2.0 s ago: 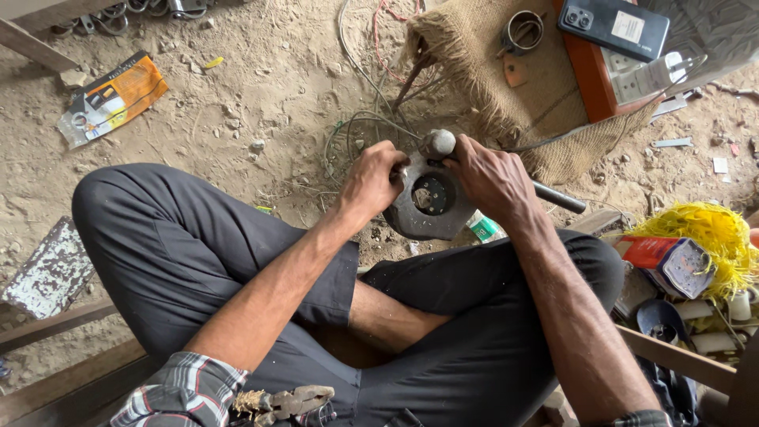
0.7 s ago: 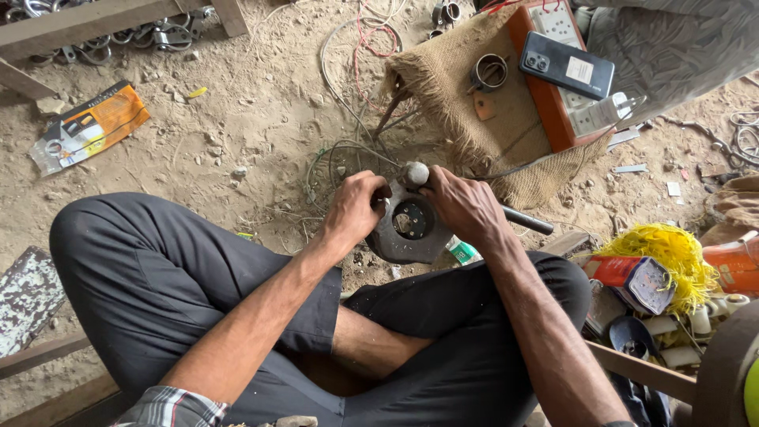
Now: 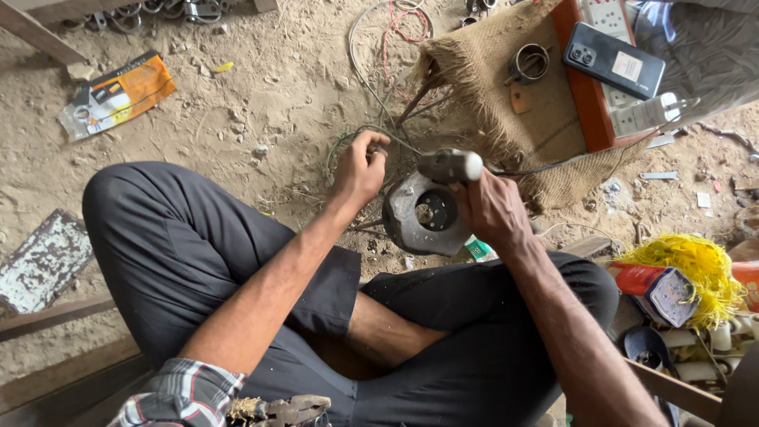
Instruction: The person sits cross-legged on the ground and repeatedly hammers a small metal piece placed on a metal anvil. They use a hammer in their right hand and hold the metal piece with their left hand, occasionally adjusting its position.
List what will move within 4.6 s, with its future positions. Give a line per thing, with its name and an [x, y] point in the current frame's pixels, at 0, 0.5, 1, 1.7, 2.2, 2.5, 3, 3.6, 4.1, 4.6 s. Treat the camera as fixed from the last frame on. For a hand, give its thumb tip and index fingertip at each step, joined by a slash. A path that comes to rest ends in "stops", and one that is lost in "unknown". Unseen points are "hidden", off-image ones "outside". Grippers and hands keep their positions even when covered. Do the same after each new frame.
ball-peen hammer: [453, 167] [438, 176] [427, 186] [395, 187] [390, 190] [397, 186] [397, 184] [442, 176] [441, 176] [422, 183]
small metal piece: [378, 151] [384, 185] hidden hidden hidden hidden hidden hidden hidden hidden
left hand: [376, 153]/[384, 147] [375, 169]/[388, 170] [376, 171]/[393, 171] [356, 156]/[375, 172] [360, 150]/[374, 164] [362, 154]/[385, 168] [362, 149]/[387, 162] [368, 148]/[407, 160] stops
right hand: [452, 182]/[458, 168] [446, 193]/[452, 180] [435, 199]/[448, 188] [406, 200]/[419, 190] [406, 202]/[416, 188] [403, 203]/[416, 188] [405, 202]/[419, 192] [441, 189]/[449, 187] [440, 186]/[445, 169] [430, 200]/[443, 190]

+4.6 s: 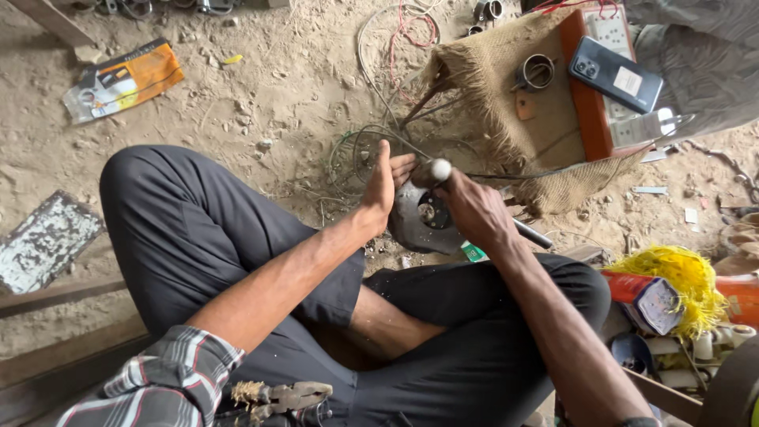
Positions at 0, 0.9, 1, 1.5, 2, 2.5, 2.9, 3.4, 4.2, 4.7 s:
ball-peen hammer: [434, 174] [439, 172] [433, 179] [431, 179] [429, 181] [446, 169] [432, 175] [439, 175] [424, 189] [421, 202]
left hand: [381, 141]/[414, 154] [378, 136]/[404, 148] [370, 135]/[384, 141] [367, 136]/[388, 146] [365, 136]/[396, 149] [369, 137]/[395, 151] [369, 136]/[395, 149] [366, 135]/[389, 145] [362, 134]/[373, 141] [360, 132]/[369, 137]
right hand: [442, 192]/[455, 183] [442, 185]/[457, 180] [436, 193]/[450, 186] [432, 193]/[441, 181] [431, 197]/[438, 184] [448, 183]/[456, 172] [440, 186]/[453, 181] [444, 187]/[458, 173] [430, 203]/[437, 184] [436, 210]/[436, 192]

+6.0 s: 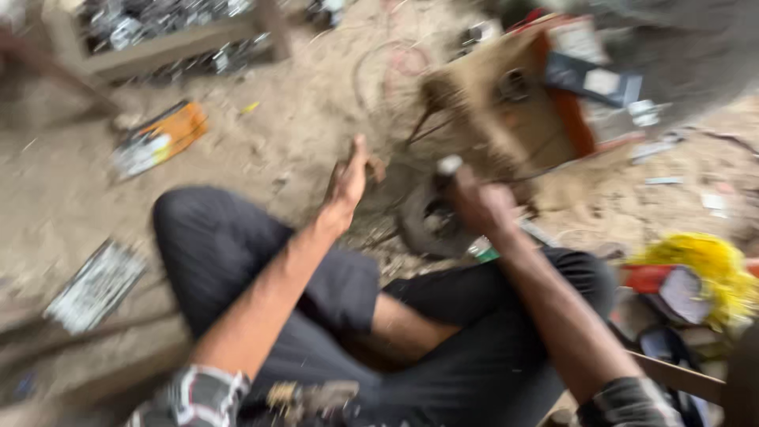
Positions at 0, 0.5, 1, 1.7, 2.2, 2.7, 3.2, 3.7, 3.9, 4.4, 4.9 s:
ball-peen hammer: [448, 173] [454, 170] [475, 166] outside [518, 66] [636, 206] [703, 148] outside outside [738, 254] [642, 88]
black-handled pliers: [308, 396] [308, 396] [290, 412] [471, 369] [344, 281] [365, 299] [460, 307] [327, 280] [365, 276] [386, 273] [327, 258]
left hand: [364, 141]/[378, 166] [303, 296]/[299, 294] outside/[272, 394] outside/[467, 385] [381, 296]/[372, 277] [376, 318]/[396, 305] [486, 341]/[481, 319] [374, 311]/[349, 290] [403, 320]/[385, 294] [404, 297]/[413, 265] [353, 276]/[350, 225]
right hand: [456, 183]/[460, 168] [466, 184]/[483, 167] [486, 180]/[498, 160] [515, 47]/[559, 16] [542, 102]/[607, 80] [640, 234]/[751, 233] [703, 191]/outside outside outside [758, 295]/outside [643, 121]/[677, 98]

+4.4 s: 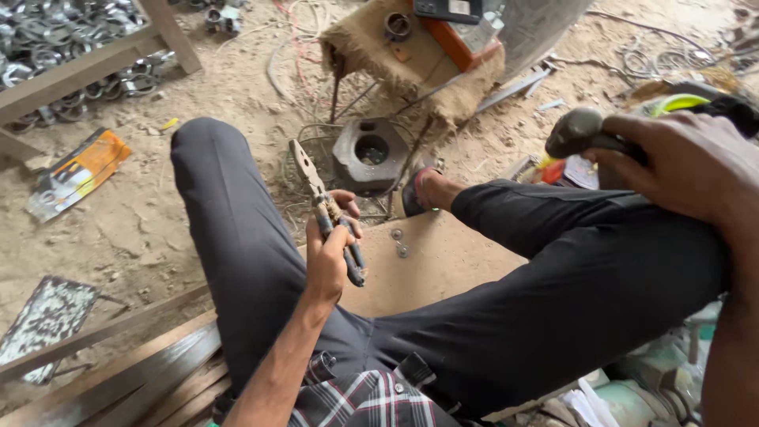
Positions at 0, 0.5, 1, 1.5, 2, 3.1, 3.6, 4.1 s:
ball-peen hammer: [579, 134] [483, 24] [372, 131] [373, 113] [382, 143] [387, 172] [385, 158] [378, 168]
black-handled pliers: [328, 213] [277, 212] [266, 164] [359, 283] [363, 295] stops
left hand: [345, 228]/[347, 200] [301, 221]/[291, 181] [291, 173]/[285, 166] [361, 274]/[372, 262] [319, 190]/[321, 188] [340, 173]/[336, 173] [344, 170]/[343, 171] [344, 170]/[345, 169]
right hand: [594, 158]/[609, 136] [489, 47]/[509, 28] [379, 144]/[388, 124] [383, 127]/[392, 106] [388, 149]/[398, 136] [388, 175]/[393, 168] [388, 170]/[392, 162] [382, 180]/[387, 171]

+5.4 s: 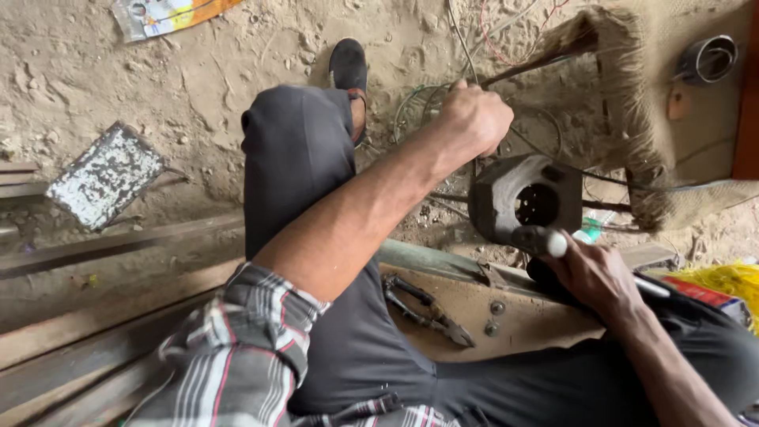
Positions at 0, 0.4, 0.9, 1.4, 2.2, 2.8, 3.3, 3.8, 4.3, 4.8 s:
ball-peen hammer: [541, 242] [536, 201] [535, 203] [536, 197] [587, 211] [583, 194] [599, 174] [583, 173] [570, 172] [574, 162]
small metal piece: hidden hidden hidden hidden [485, 143] [496, 157] hidden hidden hidden hidden
left hand: [487, 103]/[474, 123] [410, 148]/[408, 151] [392, 201]/[397, 198] [395, 193]/[396, 191] [489, 151]/[491, 137] [505, 162]/[509, 151] [437, 178]/[438, 152] [449, 181]/[444, 157] [452, 185]/[439, 166] [443, 177]/[430, 159]
right hand: [549, 257]/[552, 239] [542, 222]/[554, 210] [537, 217]/[547, 207] [538, 215]/[550, 206] [597, 234]/[609, 220] [589, 216]/[598, 210] [596, 199]/[614, 191] [578, 196]/[601, 178] [573, 194]/[593, 183] [576, 192]/[588, 185]

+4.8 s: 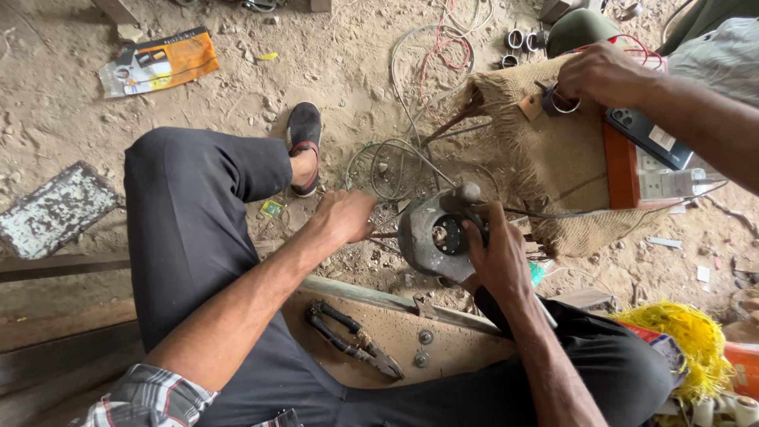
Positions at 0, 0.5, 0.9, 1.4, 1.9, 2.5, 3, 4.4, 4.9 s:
ball-peen hammer: [464, 198] [442, 216] [450, 208] [458, 201] [461, 199] [442, 211] [454, 223] [453, 241] [449, 239]
left hand: [371, 223]/[359, 209] [407, 189]/[421, 184] [405, 182]/[416, 181] [406, 180]/[427, 188] [405, 177]/[423, 181] [406, 176]/[422, 182] [413, 197]/[403, 194] [364, 210]/[366, 204] [358, 263]/[358, 261]
right hand: [469, 223]/[478, 217] [452, 237]/[460, 234] [458, 233]/[468, 229] [465, 227]/[475, 221] [462, 221]/[473, 215] [445, 233]/[457, 230] [459, 245]/[473, 226] [455, 280]/[497, 233] [455, 272]/[493, 224]

